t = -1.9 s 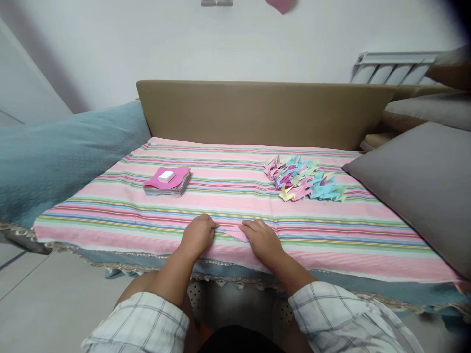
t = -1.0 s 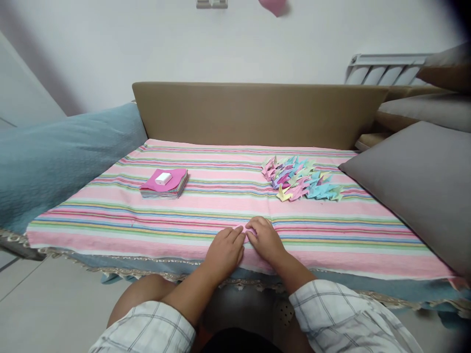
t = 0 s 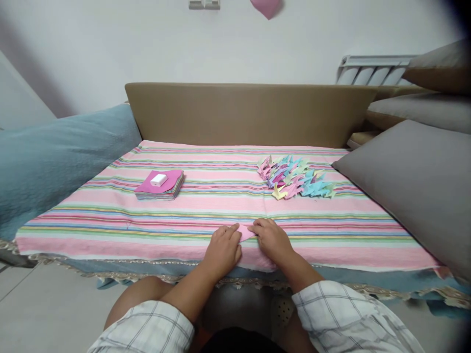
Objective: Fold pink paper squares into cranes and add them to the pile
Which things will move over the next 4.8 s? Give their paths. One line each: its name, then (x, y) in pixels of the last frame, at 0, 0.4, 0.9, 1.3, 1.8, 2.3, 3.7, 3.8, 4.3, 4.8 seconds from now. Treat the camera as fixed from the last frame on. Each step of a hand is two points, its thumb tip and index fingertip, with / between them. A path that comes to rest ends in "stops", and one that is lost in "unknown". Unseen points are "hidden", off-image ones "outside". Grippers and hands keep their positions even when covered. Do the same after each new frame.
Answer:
left hand: (237, 246)/(242, 239) (237, 246)/(242, 238) (231, 245)/(236, 230) (227, 234)/(229, 235) (226, 227)/(230, 219) (243, 259)/(247, 232) (239, 257)/(245, 232) (239, 256)/(245, 232) (237, 252)/(244, 229) (239, 253)/(243, 234)
right hand: (259, 231)/(247, 229) (259, 233)/(249, 228) (246, 241)/(242, 234) (247, 243)/(242, 232) (251, 221)/(249, 220) (250, 224)/(244, 220) (257, 226)/(252, 221) (261, 227)/(256, 222) (239, 247)/(240, 226) (242, 247)/(241, 228)

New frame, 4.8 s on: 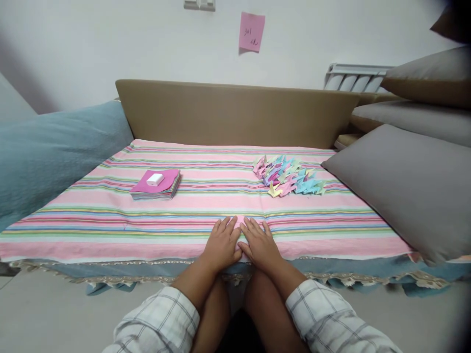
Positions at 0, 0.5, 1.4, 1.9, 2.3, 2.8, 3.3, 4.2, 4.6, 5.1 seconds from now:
left hand: (238, 249)/(241, 231) (236, 252)/(239, 228) (238, 233)/(241, 228) (238, 234)/(239, 233) (238, 233)/(238, 234) (238, 230)/(235, 233) (237, 227)/(234, 233) (236, 227)/(234, 227) (232, 228)/(239, 230) (234, 230)/(240, 229)
right hand: (241, 243)/(239, 225) (245, 242)/(245, 225) (246, 239)/(244, 226) (245, 234)/(243, 231) (244, 233)/(243, 230) (245, 230)/(243, 231) (243, 227)/(245, 231) (243, 226)/(244, 227) (243, 226)/(244, 227) (247, 226)/(243, 225)

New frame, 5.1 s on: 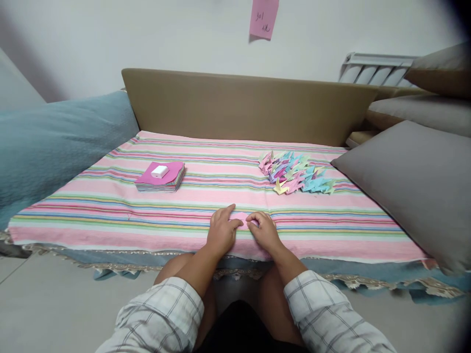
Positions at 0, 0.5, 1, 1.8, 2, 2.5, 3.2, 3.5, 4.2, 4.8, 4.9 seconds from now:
left hand: (237, 225)/(243, 225) (232, 228)/(240, 225) (231, 232)/(238, 224) (231, 231)/(238, 222) (234, 234)/(244, 224) (244, 235)/(241, 225) (234, 232)/(240, 229) (230, 229)/(238, 229) (236, 227)/(235, 230) stops
right hand: (250, 222)/(247, 220) (250, 222)/(247, 221) (249, 223)/(247, 220) (247, 224)/(245, 221) (248, 223)/(245, 221) (249, 228)/(242, 225) (248, 231)/(243, 227) (244, 231)/(242, 227) (243, 227)/(243, 228) stops

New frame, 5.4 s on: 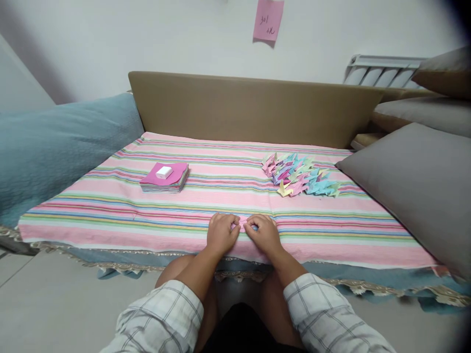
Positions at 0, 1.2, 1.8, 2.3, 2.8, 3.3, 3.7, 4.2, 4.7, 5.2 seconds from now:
left hand: (238, 226)/(238, 226) (235, 231)/(245, 231) (236, 232)/(240, 232) (239, 227)/(238, 225) (238, 226)/(237, 223) (234, 226)/(240, 224) (234, 227)/(240, 225) (236, 228)/(243, 229) (241, 231)/(243, 230) (238, 226)/(237, 216)
right hand: (247, 224)/(248, 229) (252, 228)/(242, 228) (249, 226)/(245, 228) (246, 224)/(245, 222) (246, 224)/(241, 221) stops

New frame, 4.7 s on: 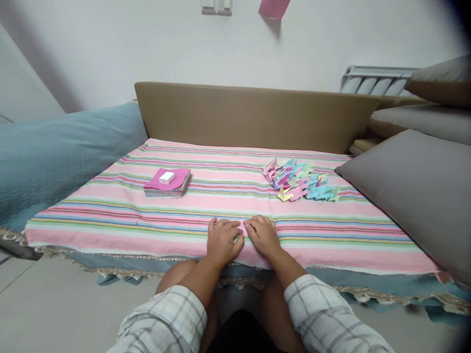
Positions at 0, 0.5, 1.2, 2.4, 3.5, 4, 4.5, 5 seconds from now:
left hand: (242, 235)/(244, 235) (239, 230)/(238, 221) (240, 230)/(240, 229) (234, 232)/(236, 232) (235, 239)/(242, 231) (241, 232)/(242, 232) (239, 233)/(242, 233) (234, 234)/(238, 234)
right hand: (247, 225)/(243, 223) (244, 226)/(243, 223) (245, 229)/(244, 229) (251, 237)/(243, 232) (251, 234)/(248, 230) stops

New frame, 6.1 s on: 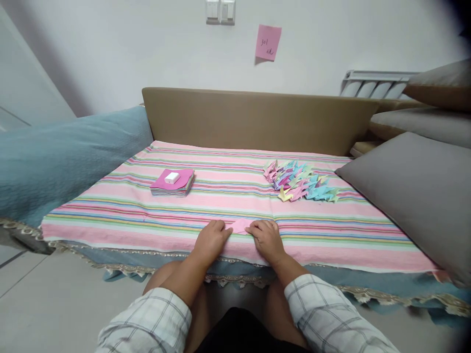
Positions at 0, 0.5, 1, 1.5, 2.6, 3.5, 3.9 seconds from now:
folded pink origami paper: (239, 226) (238, 226) (238, 226) (247, 227) (246, 220) (249, 225) (249, 225)
left hand: (229, 234)/(231, 231) (213, 231)/(218, 230) (223, 230)/(228, 229) (245, 248)/(247, 229) (244, 218)/(246, 218) (245, 224)/(246, 224) (243, 224)/(247, 222)
right hand: (251, 231)/(244, 229) (251, 231)/(244, 230) (251, 231)/(244, 230) (258, 229)/(250, 230) (251, 218)/(247, 217) (254, 223)/(250, 221) (253, 223)/(251, 224)

